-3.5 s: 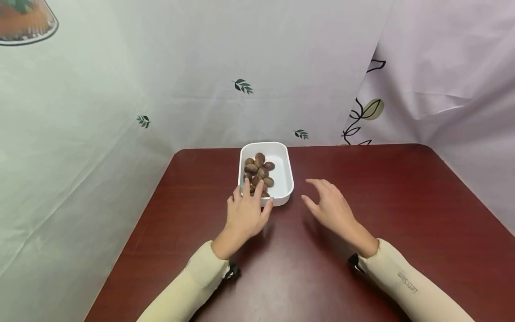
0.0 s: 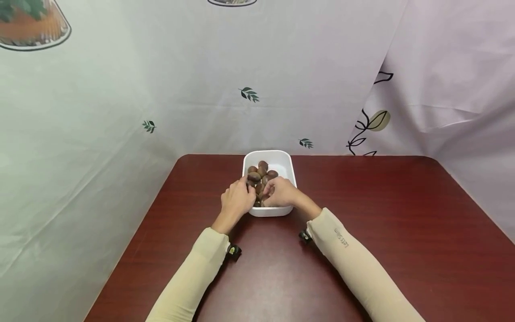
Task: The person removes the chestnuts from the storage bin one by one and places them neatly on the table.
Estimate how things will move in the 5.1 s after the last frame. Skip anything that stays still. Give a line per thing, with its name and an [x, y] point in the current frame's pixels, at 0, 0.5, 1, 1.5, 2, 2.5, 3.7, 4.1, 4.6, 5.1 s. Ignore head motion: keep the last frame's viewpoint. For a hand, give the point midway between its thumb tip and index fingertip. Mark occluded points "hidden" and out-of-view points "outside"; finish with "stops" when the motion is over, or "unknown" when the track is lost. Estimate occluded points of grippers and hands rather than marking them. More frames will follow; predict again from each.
dark reddish-brown chestnut: [270, 192] [287, 177] [309, 167] [311, 172] [308, 179] [309, 180] hidden [309, 179] stops
right hand: [262, 202] [285, 177] [308, 165] [311, 171] [307, 176] [308, 177] [274, 174] [264, 184] [259, 193] [259, 197]

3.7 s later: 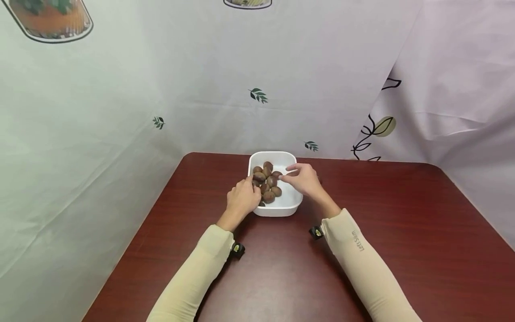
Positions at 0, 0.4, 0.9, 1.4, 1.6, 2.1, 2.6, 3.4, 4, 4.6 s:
brown chestnut: [269, 197] [269, 197] [269, 197] [267, 197] [267, 197] [267, 197] [277, 189] [315, 174] [328, 178] [328, 180]
right hand: [280, 174] [270, 184] [265, 193] [265, 197] [263, 200] [265, 203] [274, 185] [312, 175] [327, 176] [326, 179]

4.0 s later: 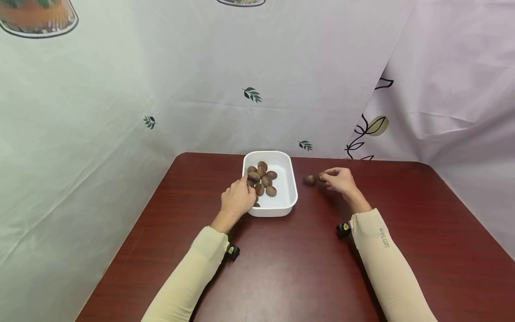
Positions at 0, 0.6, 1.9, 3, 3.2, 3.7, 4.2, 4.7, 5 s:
light brown chestnut: [271, 191] [271, 191] [271, 191] [271, 191] [271, 191] [270, 190] [269, 189] [286, 177] [312, 172]
right hand: [321, 176] [320, 178] [323, 172] [269, 183] [269, 185] [268, 190] [267, 192] [283, 178] [309, 173]

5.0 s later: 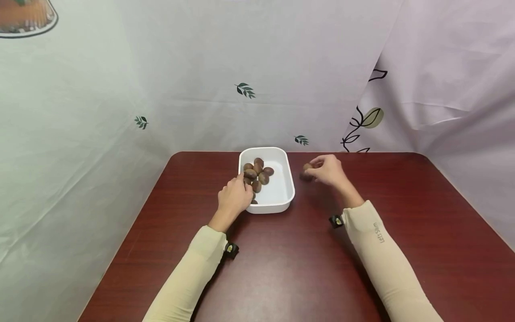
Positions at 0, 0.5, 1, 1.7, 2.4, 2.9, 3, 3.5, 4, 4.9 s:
light brown chestnut: [307, 167] [333, 173] [336, 174] stops
right hand: [305, 169] [332, 174] [336, 174] [337, 175] [296, 164] [265, 176] [260, 178] [249, 193] [249, 203] [249, 204]

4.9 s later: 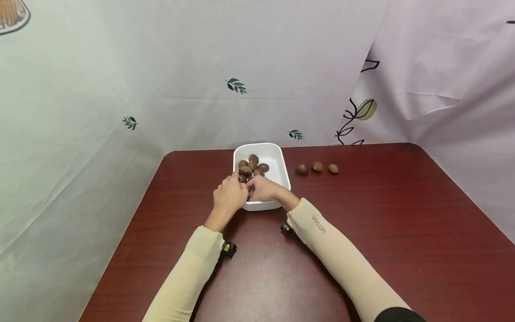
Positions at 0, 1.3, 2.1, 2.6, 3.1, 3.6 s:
dark brown chestnut: [251, 193] [318, 161] [347, 166] [348, 169] [344, 169] [344, 170]
right hand: [244, 202] [315, 159] [347, 163] [349, 167] stops

